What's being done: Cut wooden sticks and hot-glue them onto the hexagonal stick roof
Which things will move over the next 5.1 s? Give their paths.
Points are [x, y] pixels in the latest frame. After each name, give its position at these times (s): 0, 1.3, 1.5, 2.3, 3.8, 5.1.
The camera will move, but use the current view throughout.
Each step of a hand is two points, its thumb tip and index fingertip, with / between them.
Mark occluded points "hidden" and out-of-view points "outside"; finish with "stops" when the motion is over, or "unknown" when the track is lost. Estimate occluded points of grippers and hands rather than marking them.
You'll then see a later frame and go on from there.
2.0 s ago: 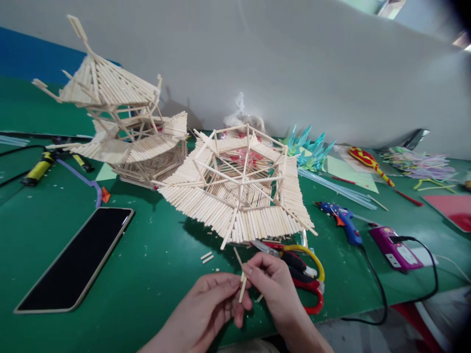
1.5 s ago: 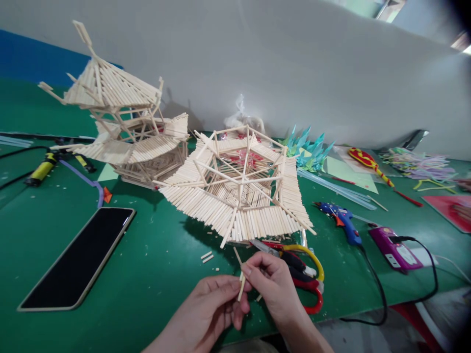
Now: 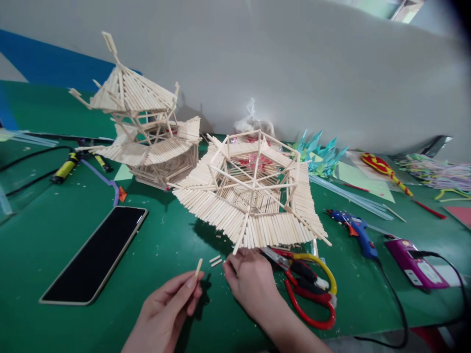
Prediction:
red and yellow scissors: [302, 276] [306, 275] [316, 303] [283, 315] [271, 317] [275, 311]
wooden stick: [198, 270] [226, 272] [232, 272] [244, 287] [241, 296] [248, 288]
left hand: [202, 280]/[202, 275] [231, 280]/[230, 277] [238, 280]/[239, 278] [239, 294]/[246, 291] [232, 306]/[244, 314] [244, 292]/[247, 315]
right hand: [229, 265]/[226, 269] [321, 300]/[310, 268] [317, 318]/[313, 289] [290, 341]/[290, 294] [285, 337]/[278, 313] [279, 332]/[273, 308]

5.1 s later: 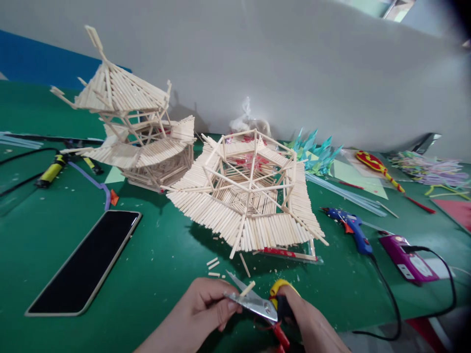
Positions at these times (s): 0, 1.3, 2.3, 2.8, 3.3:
red and yellow scissors: [274, 313] [272, 320] [274, 324] [273, 325] [271, 317]
wooden stick: [246, 291] [245, 306] [245, 307] [244, 307] [243, 291]
left hand: [242, 296]/[246, 319] [247, 313]/[243, 343] unknown
right hand: [278, 333]/[272, 309] [272, 342]/[274, 322] [276, 341]/[275, 325] [275, 344]/[274, 324] [275, 342]/[275, 321]

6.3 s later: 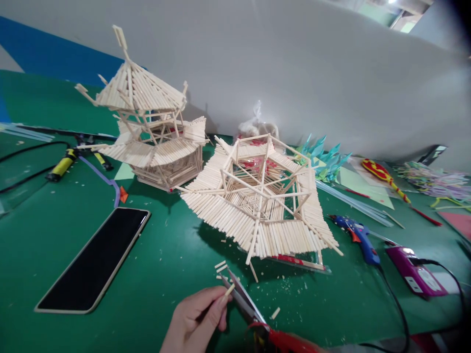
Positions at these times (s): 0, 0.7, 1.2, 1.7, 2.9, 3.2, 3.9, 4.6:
red and yellow scissors: hidden hidden hidden [270, 327] [273, 316] [273, 320] [273, 315] [274, 311]
wooden stick: [229, 291] [231, 290] [232, 289] [236, 287] [243, 291] [244, 295] [247, 295] [249, 292]
left hand: [229, 297]/[231, 322] [231, 293]/[235, 311] [232, 292]/[234, 314] [234, 294]/[238, 312] [236, 307]/[244, 313] [235, 312]/[245, 321] [237, 310]/[247, 326] [242, 297]/[242, 337]

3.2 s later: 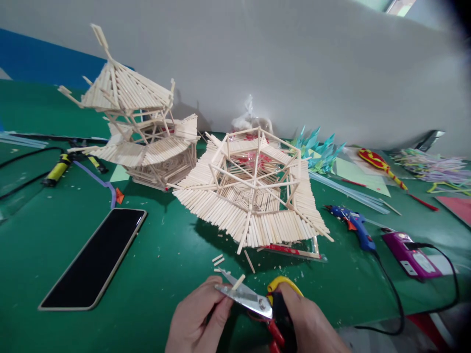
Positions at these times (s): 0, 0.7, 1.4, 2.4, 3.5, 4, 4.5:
red and yellow scissors: [268, 307] [267, 303] [269, 300] [269, 307] [265, 319] [263, 321] [261, 323]
left hand: [228, 301]/[237, 309] [230, 299]/[240, 313] [234, 287]/[235, 324] [236, 299]/[252, 313] [233, 300]/[230, 334] unknown
right hand: [277, 336]/[275, 310] [280, 338]/[272, 301] [278, 332]/[276, 301] [273, 323]/[271, 309] [268, 343]/[266, 326] unknown

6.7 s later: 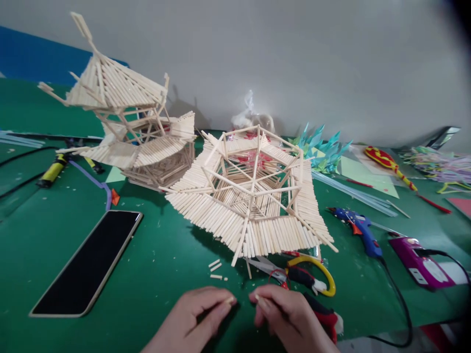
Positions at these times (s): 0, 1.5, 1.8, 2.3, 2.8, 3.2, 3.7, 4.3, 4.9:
wooden stick: [231, 299] [216, 298] [215, 299] [216, 296] [220, 286] [216, 283] [217, 284] [215, 284] [209, 289]
short wooden stick piece: [257, 297] [220, 274] stops
left hand: [231, 301]/[239, 307] [212, 299]/[219, 300] [212, 301]/[219, 295] [210, 299]/[215, 295] [216, 289]/[220, 294] [214, 282]/[214, 279] [215, 283]/[214, 288] [213, 284]/[212, 289] [208, 291]/[208, 288]
right hand: [257, 302]/[248, 316] [228, 299]/[219, 296] [227, 298]/[219, 300] [241, 294]/[233, 293] [236, 288]/[229, 289] [231, 282]/[224, 281] [235, 284]/[228, 286] [229, 283]/[224, 285] [227, 286]/[219, 286]

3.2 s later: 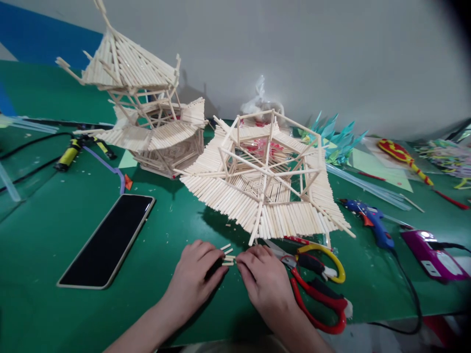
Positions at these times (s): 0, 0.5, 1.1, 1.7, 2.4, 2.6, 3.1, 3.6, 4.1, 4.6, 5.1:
wooden stick: [228, 264] [229, 264] [227, 265] [222, 269] [222, 267] [218, 268] [216, 267] [218, 269] [220, 270] [225, 270] [225, 270]
short wooden stick piece: [229, 259] [229, 261] [228, 263] [222, 265] [222, 264] [218, 265] [217, 263] [218, 266] [221, 266] stops
left hand: [226, 263]/[226, 261] [228, 264]/[226, 269] [225, 265]/[224, 270] [220, 271]/[220, 268] [217, 267]/[220, 270] [213, 267]/[217, 270] [213, 270]/[217, 269] [214, 268]/[217, 272] [216, 270]/[220, 273] [222, 268]/[225, 269] [220, 269]/[223, 261]
right hand: [242, 263]/[235, 263] [247, 266]/[239, 267] [240, 265]/[235, 267] [238, 267]/[231, 267] [235, 265]/[229, 269] [234, 266]/[226, 267] [242, 271]/[231, 269] [244, 264]/[237, 260] [237, 258]/[233, 262] [244, 261]/[237, 259] [241, 265]/[235, 268]

